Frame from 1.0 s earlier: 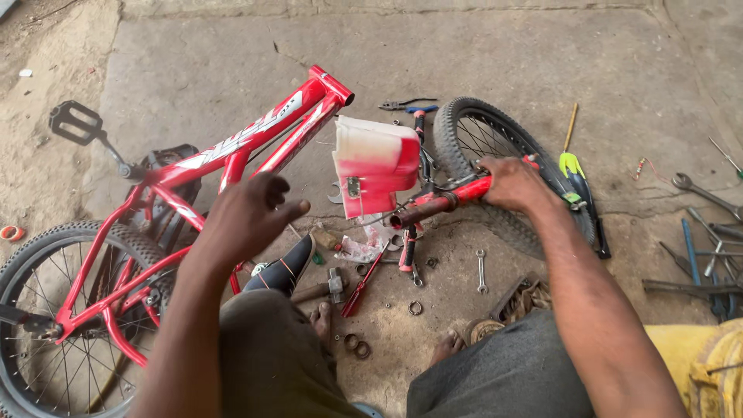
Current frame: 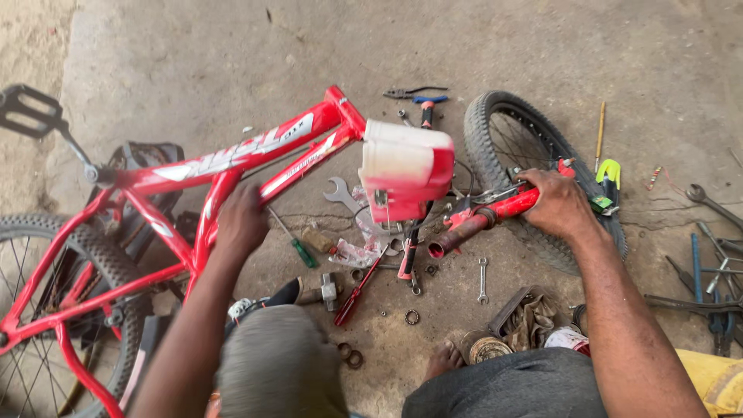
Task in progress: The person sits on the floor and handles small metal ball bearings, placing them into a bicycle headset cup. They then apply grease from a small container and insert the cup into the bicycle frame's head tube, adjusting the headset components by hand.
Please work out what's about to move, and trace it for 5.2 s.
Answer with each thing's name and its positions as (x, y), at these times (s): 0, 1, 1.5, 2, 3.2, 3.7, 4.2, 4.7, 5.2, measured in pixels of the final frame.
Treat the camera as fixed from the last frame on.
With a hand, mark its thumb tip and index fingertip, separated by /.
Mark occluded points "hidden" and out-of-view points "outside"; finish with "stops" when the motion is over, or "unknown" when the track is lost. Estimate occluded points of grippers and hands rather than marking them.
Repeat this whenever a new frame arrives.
red bicycle frame with rear wheel: (209, 192) (198, 257) (198, 268) (219, 248) (218, 224) (219, 215) stops
red front fork with wheel: (528, 192) (533, 204) (528, 191) (543, 197) (550, 195) (551, 188) (514, 94) (454, 57) (453, 74)
white and red plastic basket: (405, 170) (418, 177) (415, 182) (421, 184) (428, 173) (429, 149) (387, 78) (337, 10) (322, 32)
left hand: (266, 207)/(257, 187) (231, 377)/(225, 362) (275, 345)/(269, 339) (356, 212)/(341, 195) (387, 250)/(382, 191) (393, 198)/(378, 170) (384, 141)/(380, 136) (342, 130)/(335, 142) (359, 69)/(394, 107)
right hand: (522, 201)/(518, 177) (540, 209)/(539, 182) (534, 199)/(528, 173) (531, 206)/(526, 180) (546, 197)/(552, 190) (538, 188)/(546, 177) (526, 85)/(533, 80) (452, 48)/(469, 42) (446, 70)/(464, 65)

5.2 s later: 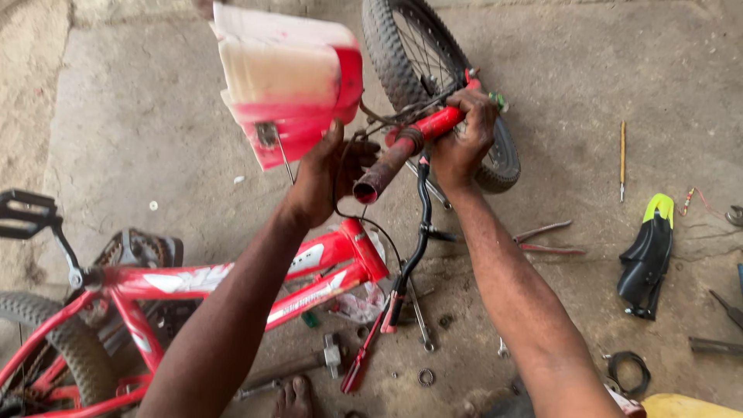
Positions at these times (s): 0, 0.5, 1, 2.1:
red front fork with wheel: (441, 114) (440, 125) (444, 135) (461, 149)
white and red plastic basket: (290, 84) (282, 113) (298, 74) (356, 86)
left hand: (331, 123)/(378, 152) (346, 149)/(356, 154) (351, 160)/(359, 129) (382, 183)/(411, 150)
right hand: (433, 109)/(453, 104) (424, 132)/(444, 128) (435, 169)/(439, 150) (504, 130)/(478, 130)

